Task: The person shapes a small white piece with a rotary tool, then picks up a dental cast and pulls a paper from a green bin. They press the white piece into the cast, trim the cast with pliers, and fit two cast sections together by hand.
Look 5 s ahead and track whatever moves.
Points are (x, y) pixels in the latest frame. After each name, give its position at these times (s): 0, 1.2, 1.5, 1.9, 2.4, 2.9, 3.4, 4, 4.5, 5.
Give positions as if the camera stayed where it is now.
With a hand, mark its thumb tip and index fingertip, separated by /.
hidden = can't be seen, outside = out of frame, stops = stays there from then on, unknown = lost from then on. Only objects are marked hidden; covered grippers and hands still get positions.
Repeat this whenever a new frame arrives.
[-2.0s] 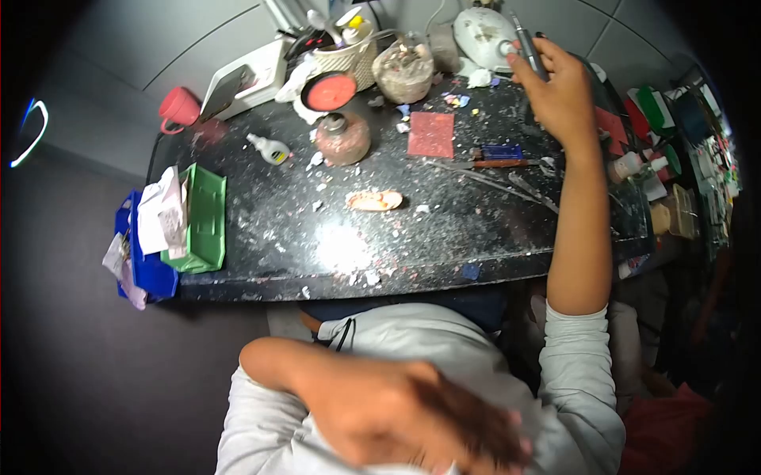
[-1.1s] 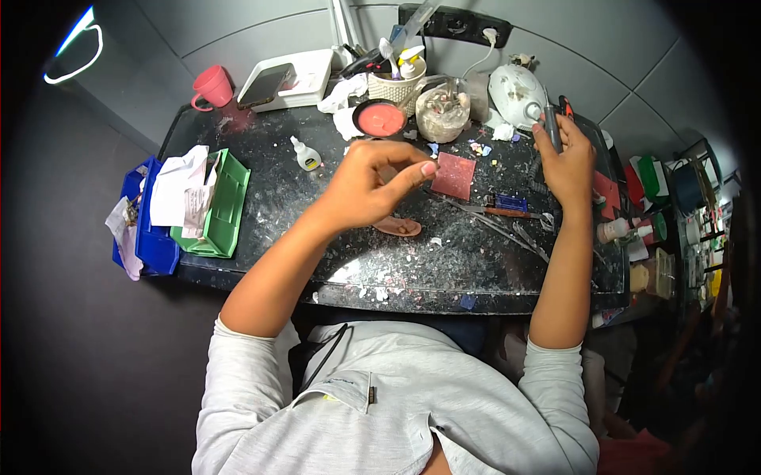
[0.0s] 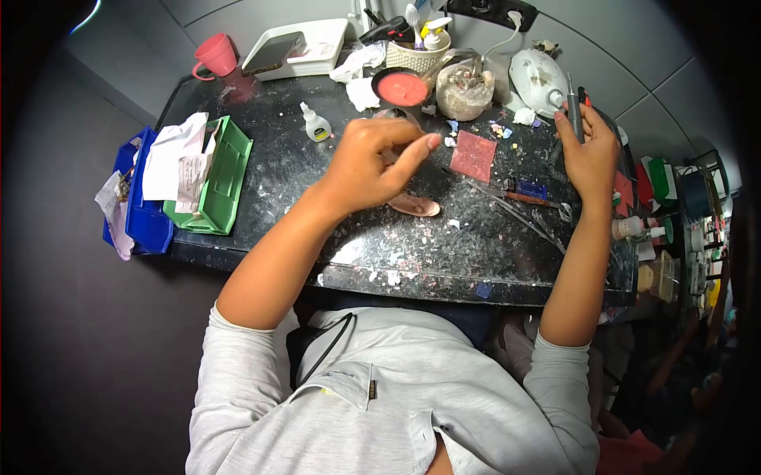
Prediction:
gray rotary tool handpiece: (575, 119) (563, 119) (561, 119) (537, 131) (563, 159) (497, 157) (475, 166) (471, 167) stops
small white tooth piece: hidden hidden hidden (435, 155) (439, 151) (432, 138) (437, 144) stops
left hand: (431, 143)/(422, 150) (412, 210)/(417, 207) (421, 199)/(428, 192) (436, 162)/(444, 154) (437, 160)/(445, 147) (430, 143)/(435, 131) (432, 147)/(440, 136) (426, 148)/(435, 138) stops
right hand: (559, 113)/(565, 105) (546, 115)/(553, 108) (543, 117)/(549, 108) (514, 126)/(513, 108) (566, 128)/(524, 107) (464, 150)/(471, 142) (427, 170)/(468, 172) stops

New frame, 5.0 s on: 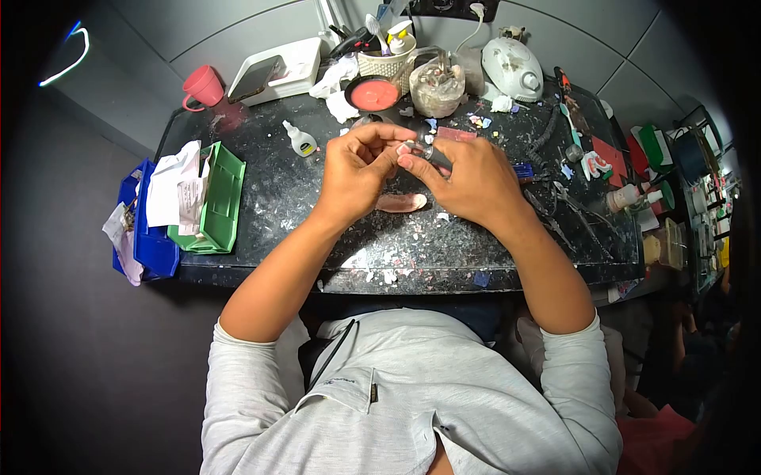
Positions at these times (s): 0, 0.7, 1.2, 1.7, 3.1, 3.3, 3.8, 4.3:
gray rotary tool handpiece: (444, 160) (443, 158) (444, 158) (450, 159) (462, 148) (455, 155) (455, 154) (475, 136)
right hand: (403, 163)/(445, 164) (400, 161)/(441, 166) (401, 162)/(443, 168) (403, 165)/(445, 169) (416, 150)/(459, 162) (405, 163)/(446, 170) (406, 155)/(446, 171) (433, 119)/(455, 148)

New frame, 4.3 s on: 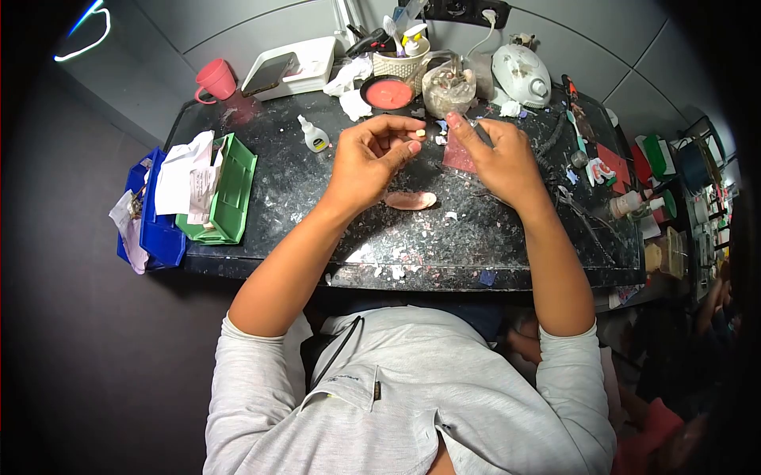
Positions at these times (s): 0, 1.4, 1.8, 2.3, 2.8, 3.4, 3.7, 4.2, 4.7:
gray rotary tool handpiece: (485, 138) (479, 142) (478, 142) (461, 155) (452, 159) stops
right hand: (446, 119)/(466, 149) (439, 132)/(464, 152) (438, 133)/(466, 152) (415, 154)/(456, 168) (412, 153)/(446, 166) stops

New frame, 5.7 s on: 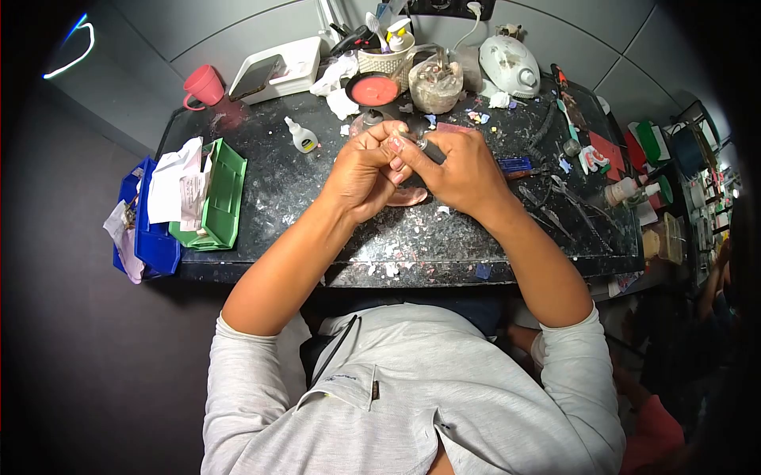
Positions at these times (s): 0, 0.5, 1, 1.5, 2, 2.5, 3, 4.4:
gray rotary tool handpiece: (436, 154) (436, 151) (436, 151) (461, 140) (459, 140) (460, 140) (458, 143) (439, 153)
left hand: (401, 147)/(404, 132) (402, 145)/(405, 131) (401, 137)/(403, 129) (406, 131)/(409, 123) (405, 133)/(405, 126) (407, 135)/(407, 124) (410, 139)/(407, 129) (403, 132)/(405, 131)
right hand: (398, 149)/(438, 163) (398, 151)/(439, 162) (396, 153)/(435, 158) (425, 142)/(449, 147) (426, 138)/(451, 145) (421, 139)/(449, 145) (419, 138)/(454, 151) (395, 154)/(427, 166)

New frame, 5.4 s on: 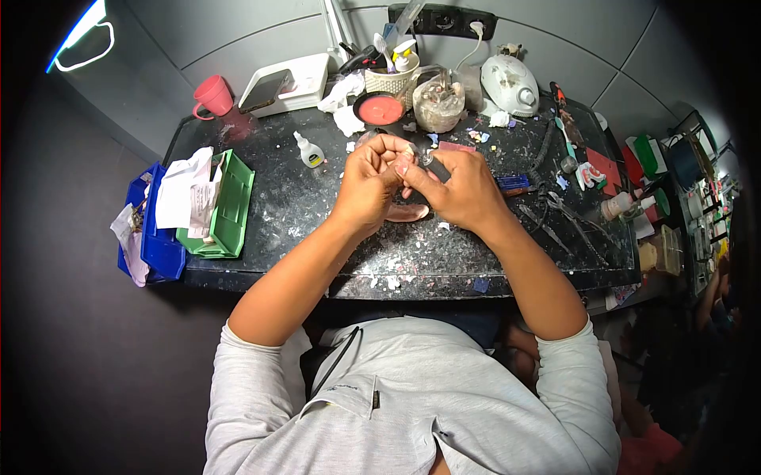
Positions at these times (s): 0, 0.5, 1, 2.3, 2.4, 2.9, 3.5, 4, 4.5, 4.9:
gray rotary tool handpiece: (441, 172) (443, 173) (447, 174) (461, 162) (460, 162) (460, 163) (451, 171) (446, 173) stops
right hand: (400, 173)/(433, 184) (402, 174)/(436, 182) (403, 180)/(448, 186) (420, 162)/(451, 172) (421, 162)/(450, 172) (422, 161)/(452, 170) (409, 175)/(445, 178) (405, 175)/(438, 182) stops

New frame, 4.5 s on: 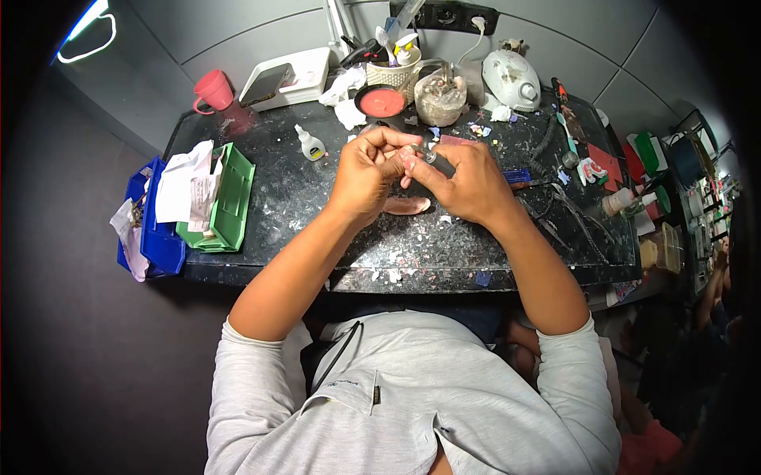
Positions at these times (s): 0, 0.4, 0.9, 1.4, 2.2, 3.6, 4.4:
gray rotary tool handpiece: (446, 167) (446, 168) (455, 162) (451, 165) (456, 163) (534, 132) (529, 131)
small white tooth piece: (415, 150) (415, 150) (417, 144) (418, 152) (417, 150) (412, 182) hidden
left hand: (410, 151)/(416, 141) (410, 152)/(416, 138) (410, 150)/(419, 138) (412, 153)/(417, 140) (409, 149)/(416, 141) (412, 192)/(412, 183) (427, 209)/(414, 195)
right hand: (406, 167)/(440, 174) (404, 167)/(440, 172) (415, 163)/(445, 168) (411, 169)/(447, 174) (415, 167)/(453, 175) (514, 140)/(527, 137) (510, 136)/(524, 136)

